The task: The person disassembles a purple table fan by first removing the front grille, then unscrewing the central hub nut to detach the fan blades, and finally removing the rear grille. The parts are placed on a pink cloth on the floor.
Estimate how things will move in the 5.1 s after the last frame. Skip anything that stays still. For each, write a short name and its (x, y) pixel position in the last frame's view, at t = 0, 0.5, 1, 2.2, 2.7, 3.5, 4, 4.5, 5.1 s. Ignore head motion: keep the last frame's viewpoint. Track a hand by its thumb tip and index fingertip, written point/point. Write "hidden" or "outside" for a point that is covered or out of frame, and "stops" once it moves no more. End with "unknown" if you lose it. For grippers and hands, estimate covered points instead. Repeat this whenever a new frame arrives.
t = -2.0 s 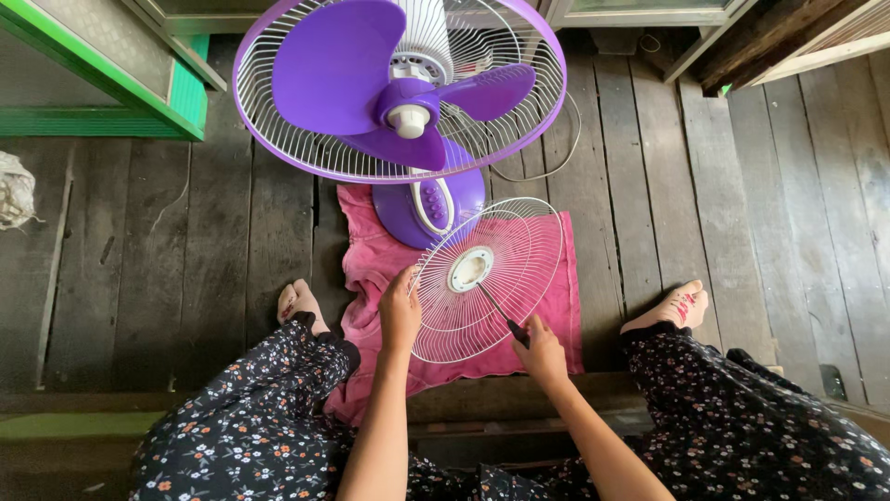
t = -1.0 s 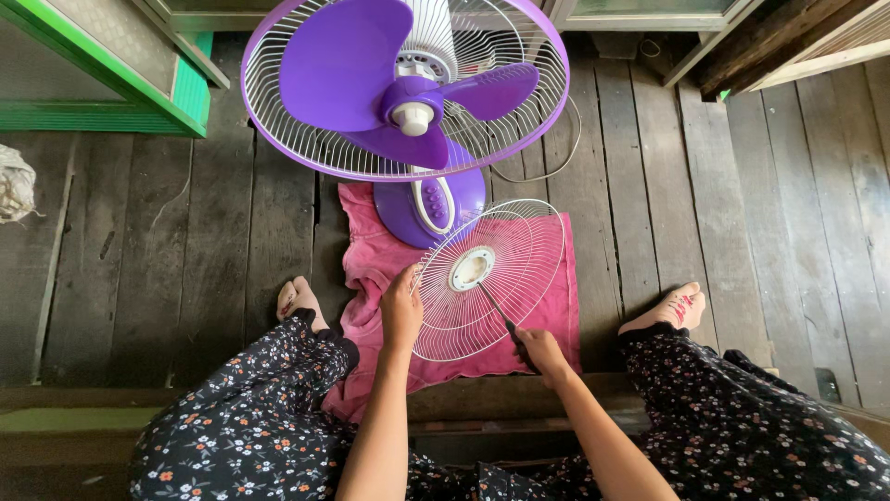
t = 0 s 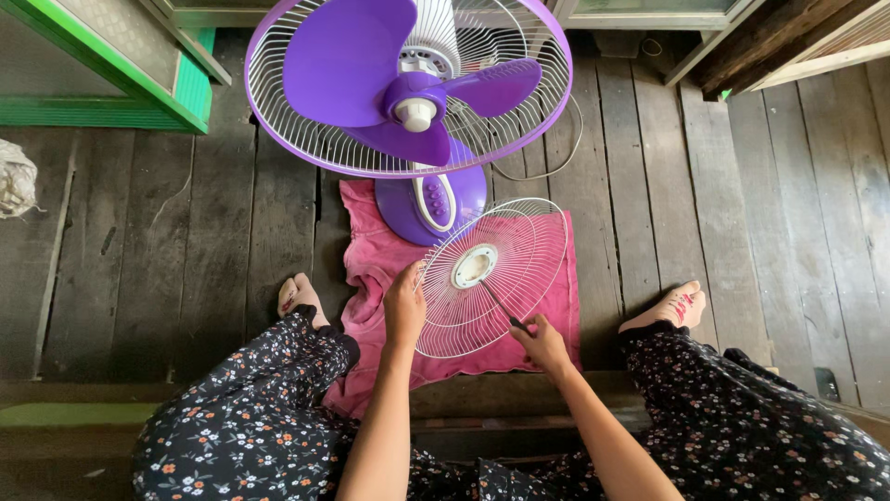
black-handled screwdriver: (509, 317) (510, 319) (511, 316) (511, 318) (520, 321) (518, 318) (527, 308) (521, 296) (522, 293)
right hand: (516, 333)/(528, 330) (521, 324)/(518, 336) (517, 328)/(522, 328) (518, 331)/(519, 333) (527, 336)/(530, 335) (524, 334)/(532, 328) (535, 325)/(540, 319) (530, 313)/(531, 308) (533, 311)/(532, 309)

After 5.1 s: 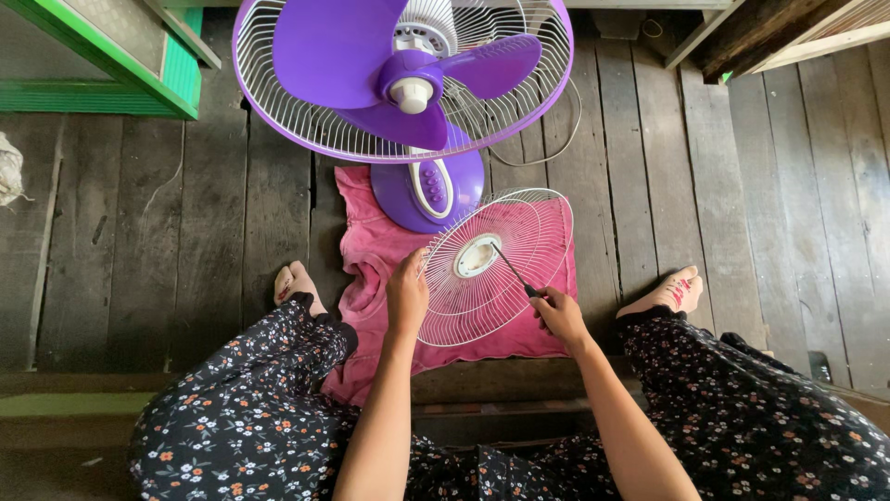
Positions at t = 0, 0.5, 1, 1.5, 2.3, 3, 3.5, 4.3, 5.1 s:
right hand: (534, 300)/(533, 298) (534, 299)/(531, 300) (525, 300)/(528, 297) (525, 303)/(539, 294) (529, 308)/(522, 319) (523, 308)/(538, 304) (526, 310)/(540, 305) (534, 301)/(527, 310) (531, 306)/(531, 308)

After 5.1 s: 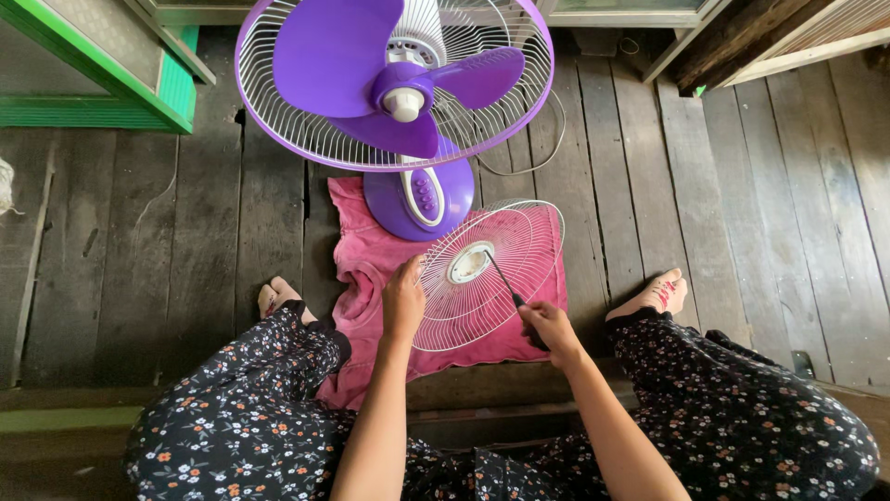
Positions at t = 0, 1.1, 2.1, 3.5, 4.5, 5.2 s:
black-handled screwdriver: (513, 295) (521, 292) (514, 273) (509, 314) (516, 302) (519, 299)
left hand: (416, 275)/(418, 255) (416, 274)/(418, 254) (430, 276)/(437, 253) (425, 270)/(430, 251) stops
right hand: (522, 308)/(522, 310) (526, 309)/(529, 309) (504, 257)/(499, 263) (500, 318)/(504, 311) (516, 308)/(516, 310) (521, 312)/(526, 308)

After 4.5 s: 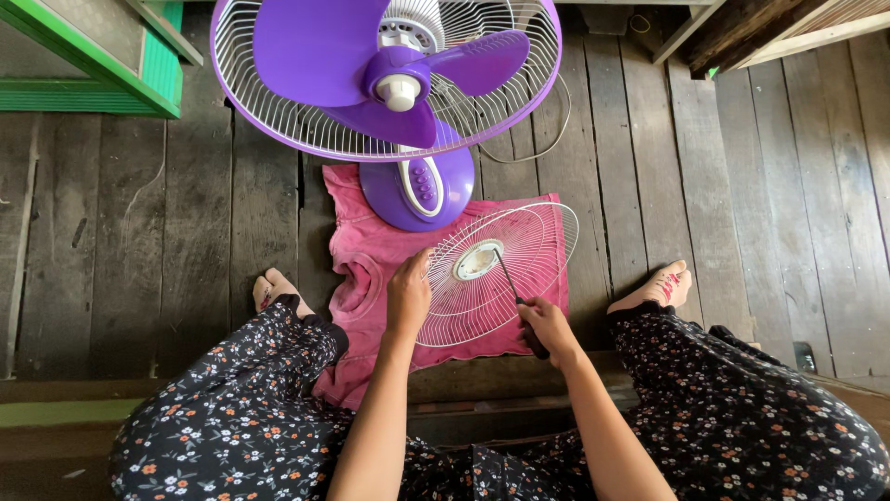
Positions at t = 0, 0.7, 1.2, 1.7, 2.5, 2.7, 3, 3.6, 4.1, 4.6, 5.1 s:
black-handled screwdriver: (519, 301) (522, 296) (523, 294) (524, 295) (544, 301) (518, 283) (510, 277) (516, 277) (524, 301) (519, 299) (513, 319)
right hand: (519, 306)/(519, 308) (523, 310)/(529, 305) (525, 303)/(527, 302) (527, 306)/(527, 303) (527, 295)/(529, 299) (513, 263)/(505, 272) (508, 253)/(500, 259) (503, 267)/(501, 268) (502, 295)/(508, 295) (500, 293)/(506, 291) (503, 314)/(504, 310)

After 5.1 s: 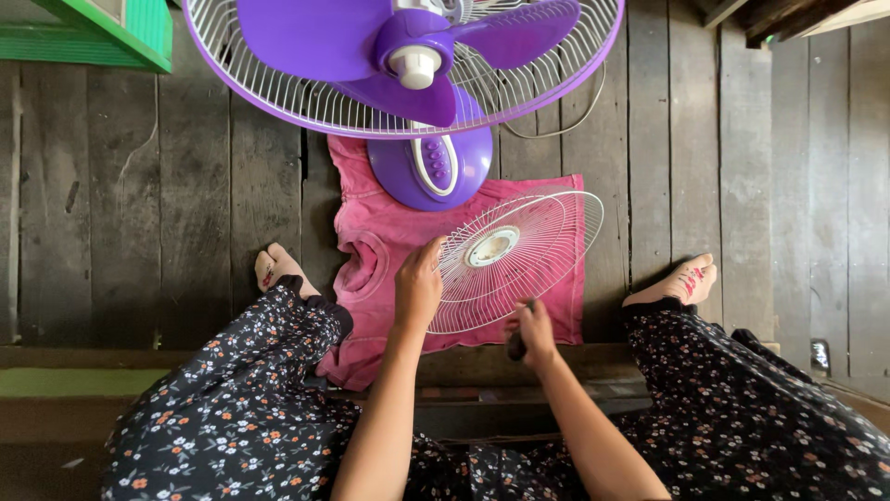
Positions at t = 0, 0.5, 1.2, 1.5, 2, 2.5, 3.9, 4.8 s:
black-handled screwdriver: (528, 313) (493, 316) (499, 312) (500, 312) (508, 304) (505, 302) (511, 309) (506, 312)
right hand: (518, 307)/(519, 303) (492, 324)/(489, 325) (499, 320)/(495, 318) (500, 320)/(495, 320) (506, 318)/(517, 305) (510, 316)/(515, 300) (534, 317)/(515, 324) (521, 324)/(507, 332)

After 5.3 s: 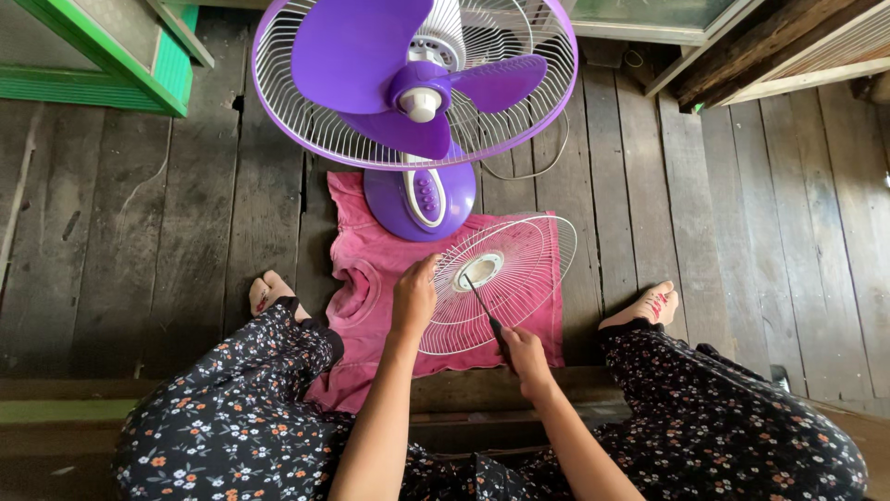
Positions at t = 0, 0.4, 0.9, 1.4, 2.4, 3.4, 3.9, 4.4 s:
white wire front fan grille: (492, 283) (493, 282) (492, 284) (490, 285) (491, 281) (495, 279) (493, 280) (519, 259)
black-handled screwdriver: (492, 319) (492, 320) (490, 319) (490, 318) (490, 320) (513, 335) (539, 331) (626, 294)
round white grille center cap: (480, 271) (481, 271) (479, 272) (480, 272) (452, 255) stops
right hand: (502, 326)/(495, 335) (501, 326)/(493, 338) (494, 339)/(502, 330) (497, 337)/(505, 329) (496, 330)/(493, 330) (516, 344)/(516, 348) (532, 344)/(537, 340) (598, 298)/(610, 304)

